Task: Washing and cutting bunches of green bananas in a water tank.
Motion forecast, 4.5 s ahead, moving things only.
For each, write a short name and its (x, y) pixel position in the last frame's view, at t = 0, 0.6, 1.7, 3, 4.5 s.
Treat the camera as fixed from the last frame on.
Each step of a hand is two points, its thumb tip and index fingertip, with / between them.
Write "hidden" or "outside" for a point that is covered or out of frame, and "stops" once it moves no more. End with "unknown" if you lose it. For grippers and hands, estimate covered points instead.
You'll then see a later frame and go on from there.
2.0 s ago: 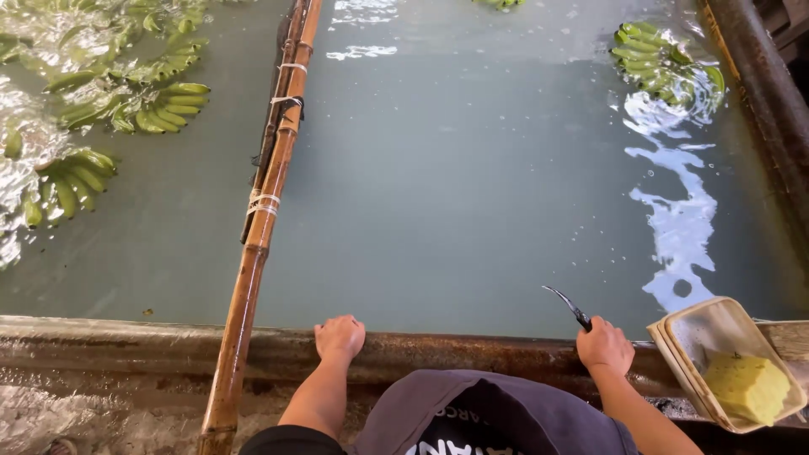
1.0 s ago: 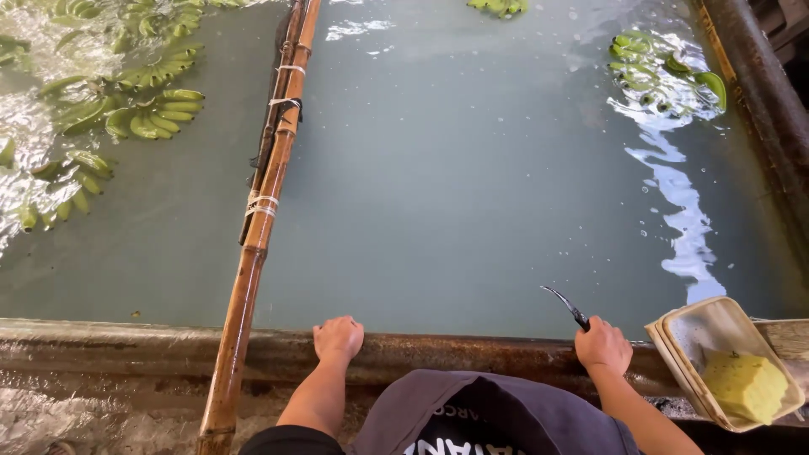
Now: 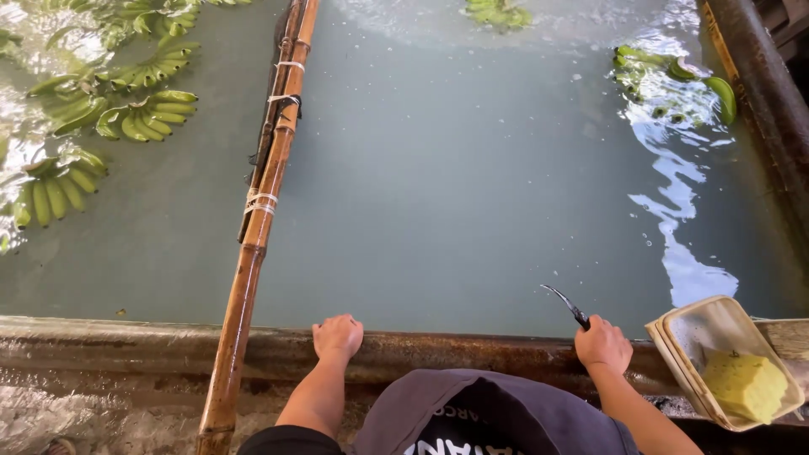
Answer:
curved knife with black handle: (573, 310) (573, 309) (576, 301) (580, 312) (536, 250)
left hand: (351, 321)/(350, 330) (351, 320)/(350, 328) (358, 326)/(356, 331) (358, 323)/(356, 329) (423, 306)/(414, 307)
right hand: (586, 329)/(592, 329) (585, 327)/(592, 328) (590, 317)/(596, 318) (589, 329)/(598, 328) (533, 258)/(539, 258)

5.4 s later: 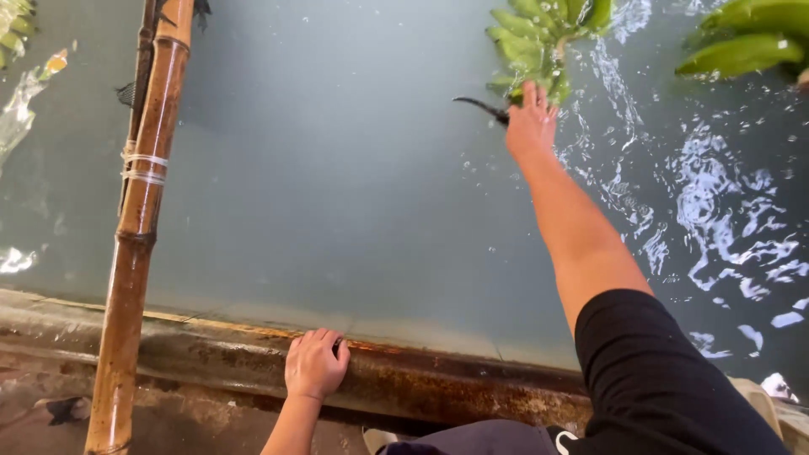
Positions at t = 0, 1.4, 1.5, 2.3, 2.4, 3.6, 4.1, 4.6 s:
curved knife with black handle: (490, 110) (585, 327) (589, 327) (603, 318) (607, 315) (509, 205) (494, 198) (590, 223)
small green banana bunch: (541, 44) (431, 269) (430, 289) (366, 330) (366, 326) (371, 341) (343, 390) (352, 387)
left hand: (343, 344)/(338, 338) (465, 212)/(469, 203) (454, 214)/(455, 199) (365, 221)/(416, 204) (374, 216)/(417, 201) (428, 228)/(422, 221) (434, 231)/(441, 217) (456, 244)/(449, 226)
right hand: (518, 123)/(514, 119) (588, 342)/(596, 339) (590, 342)/(599, 340) (602, 334)/(614, 333) (605, 332)/(619, 332) (477, 213)/(493, 202) (468, 227)/(474, 205) (553, 213)/(555, 213)

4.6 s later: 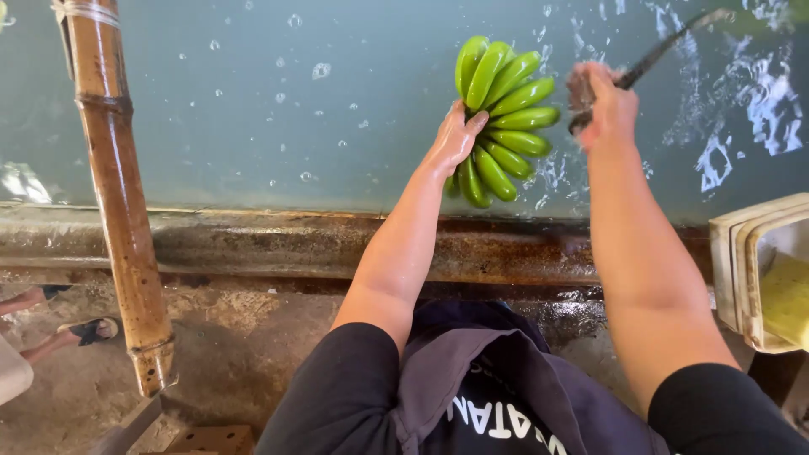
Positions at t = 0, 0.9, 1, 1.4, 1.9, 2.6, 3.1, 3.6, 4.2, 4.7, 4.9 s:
curved knife with black handle: (635, 73) (521, 122) (591, 128) (621, 137) (571, 126) (565, 118) (615, 139) (604, 150) (579, 131) (567, 132) (562, 132)
small green banana bunch: (501, 119) (489, 106) (482, 117) (483, 115) (470, 100) (465, 115) (460, 79) (463, 115) (460, 120) (465, 106) (465, 105)
left hand: (487, 111)/(475, 96) (470, 115)/(464, 107) (464, 102)/(461, 98) (467, 94)/(473, 102) (444, 83)/(460, 83) (436, 106)/(454, 103) (468, 99)/(441, 91) (475, 151)/(457, 154) (429, 102)/(403, 96) (433, 92)/(413, 78) (436, 90)/(415, 78)
right hand: (594, 66)/(594, 68) (483, 141)/(489, 116) (545, 132)/(548, 122) (583, 124)/(573, 124) (544, 115)/(545, 106) (524, 118)/(535, 103) (581, 141)/(585, 135) (628, 132)/(592, 132) (578, 130)/(574, 110) (478, 136)/(459, 102) (473, 135)/(456, 102)

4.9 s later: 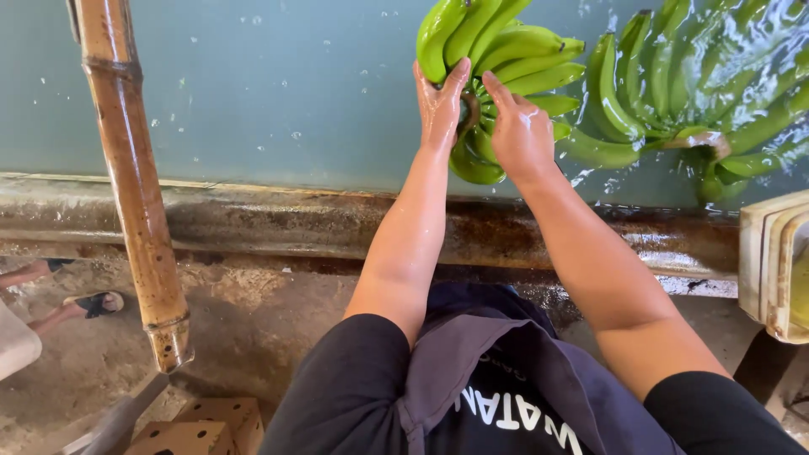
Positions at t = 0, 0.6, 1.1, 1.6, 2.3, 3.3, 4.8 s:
curved knife with black handle: (600, 110) (583, 111) (561, 61) (620, 164) (691, 287) (651, 238) (672, 161)
small green banana bunch: (496, 78) (500, 88) (506, 91) (403, 70) (55, 84) stops
large green banana bunch: (689, 99) (689, 99) (689, 99) (689, 99) (674, 104) (559, 65) (494, 13)
single green banana: hidden hidden (528, 63) (729, 218) (699, 254) (762, 237) (762, 237)
left hand: (463, 61)/(440, 47) (478, 70)/(446, 41) (476, 66)/(450, 46) (362, 71)/(359, 93) (644, 154)/(642, 111) (526, 9)/(497, 41) (456, 43)/(471, 22)
right hand: (502, 111)/(486, 74) (509, 95)/(484, 84) (524, 90)/(553, 60) (713, 240)/(741, 253) (673, 274)/(703, 283) (619, 231)/(623, 213) (669, 161)/(666, 142)

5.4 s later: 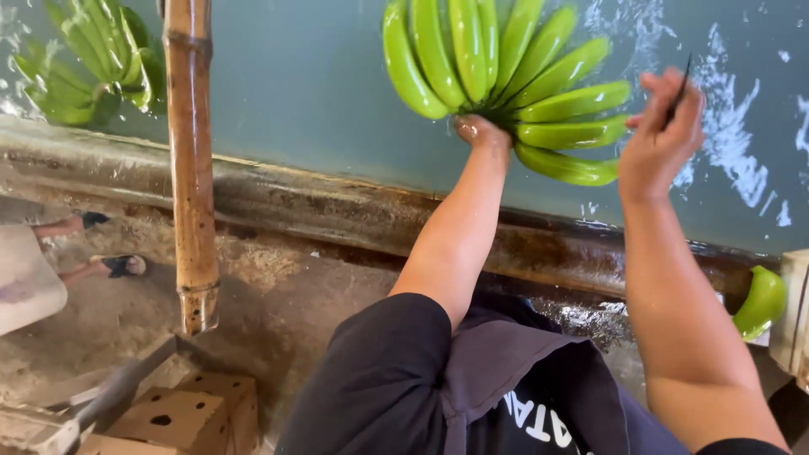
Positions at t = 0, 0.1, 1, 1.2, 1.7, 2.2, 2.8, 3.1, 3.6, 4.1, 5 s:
curved knife with black handle: (676, 99) (674, 109) (658, 179) (638, 184) (653, 179) (767, 4) (763, 30) (765, 59) (739, 136) (758, 161) (751, 70)
large green banana bunch: (506, 82) (504, 83) (567, 61) (526, 77) (512, 94) (544, 67) (550, 66) (553, 70) (562, 71) (578, 72) (571, 82)
left hand: (456, 106)/(472, 89) (456, 104)/(473, 87) (561, 85)/(541, 95) (565, 107)/(539, 106) (477, 105)/(510, 135) (515, 114)/(521, 122) (516, 106)/(526, 118) (519, 114)/(529, 118) (516, 112)/(520, 120) (529, 125)/(534, 119) (531, 126)/(530, 129)
right hand: (663, 91)/(658, 83) (602, 74)/(618, 36) (679, 126)/(672, 122) (652, 131)/(649, 133) (658, 137)/(655, 137) (720, 7)/outside (731, 30)/(744, 21) (721, 34)/outside (715, 129)/(734, 100) (712, 135)/(749, 119) (669, 83)/outside

